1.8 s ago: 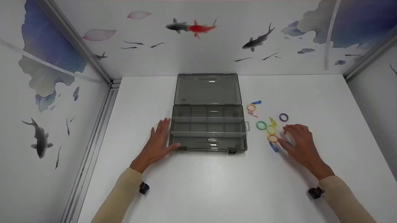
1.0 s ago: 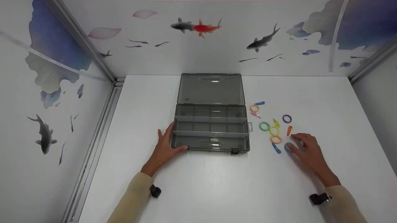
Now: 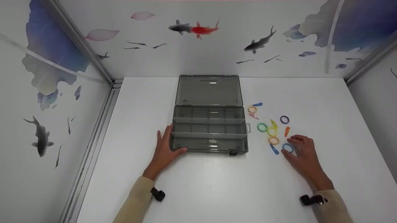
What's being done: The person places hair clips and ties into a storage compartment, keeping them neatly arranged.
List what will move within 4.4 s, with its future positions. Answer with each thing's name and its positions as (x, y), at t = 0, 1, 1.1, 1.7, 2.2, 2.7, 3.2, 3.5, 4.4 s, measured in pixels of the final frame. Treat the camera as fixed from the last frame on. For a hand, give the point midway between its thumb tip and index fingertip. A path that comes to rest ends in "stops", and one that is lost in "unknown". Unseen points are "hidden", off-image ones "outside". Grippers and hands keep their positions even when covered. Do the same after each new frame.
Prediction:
light blue hair tie: (287, 148) (286, 142) (284, 141) (270, 127) (264, 123) (257, 116) (247, 111) (243, 110) (226, 112)
right hand: (287, 146) (288, 144) (285, 142) (270, 129) (266, 124) (258, 118) (249, 113) (244, 112) (227, 114)

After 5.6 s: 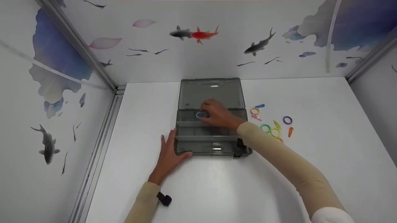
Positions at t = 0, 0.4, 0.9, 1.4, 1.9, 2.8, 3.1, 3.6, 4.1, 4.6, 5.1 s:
light blue hair tie: (201, 115) (195, 115) (194, 115) (192, 120) stops
right hand: (204, 116) (198, 116) (196, 116) (198, 116) (207, 110) (241, 108) (251, 111) (266, 118) (266, 126) stops

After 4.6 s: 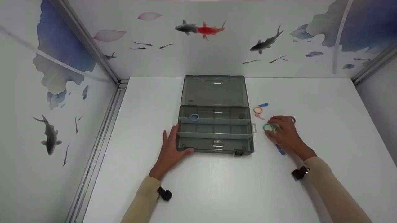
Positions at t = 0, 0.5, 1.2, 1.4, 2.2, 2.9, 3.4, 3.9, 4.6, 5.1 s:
green hair tie: (268, 128) (269, 128) (268, 127) (268, 127) (263, 120) (250, 115) (244, 112) (242, 111) (241, 111) (238, 117)
right hand: (269, 128) (269, 128) (269, 127) (268, 128) (264, 121) (252, 117) (246, 114) stops

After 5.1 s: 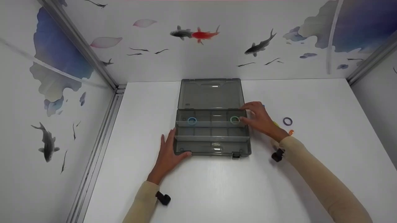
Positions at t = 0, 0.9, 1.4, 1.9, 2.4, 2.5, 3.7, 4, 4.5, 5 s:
purple hair tie: (287, 121) (287, 121) (287, 121) (287, 121) (287, 121) (287, 121) (287, 121) (287, 121) (281, 117) (267, 112)
right hand: (242, 115) (270, 121) (283, 123) (288, 121) (289, 122) (289, 123) (289, 123) (289, 123) (283, 118) (269, 114)

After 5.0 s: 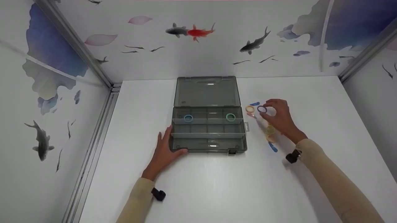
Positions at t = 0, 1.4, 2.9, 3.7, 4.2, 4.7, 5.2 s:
purple hair tie: (262, 109) (227, 108) (201, 112) (200, 111) (200, 117) stops
right hand: (264, 111) (230, 110) (203, 115) (202, 113) (207, 111) (219, 107) (241, 106)

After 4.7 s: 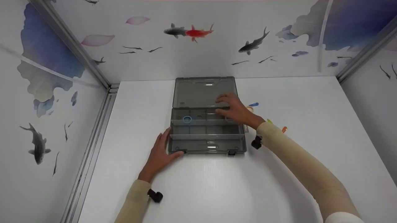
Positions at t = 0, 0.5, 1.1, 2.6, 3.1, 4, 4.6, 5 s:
right hand: (219, 108) (240, 107) (258, 110) (273, 136) (274, 140) stops

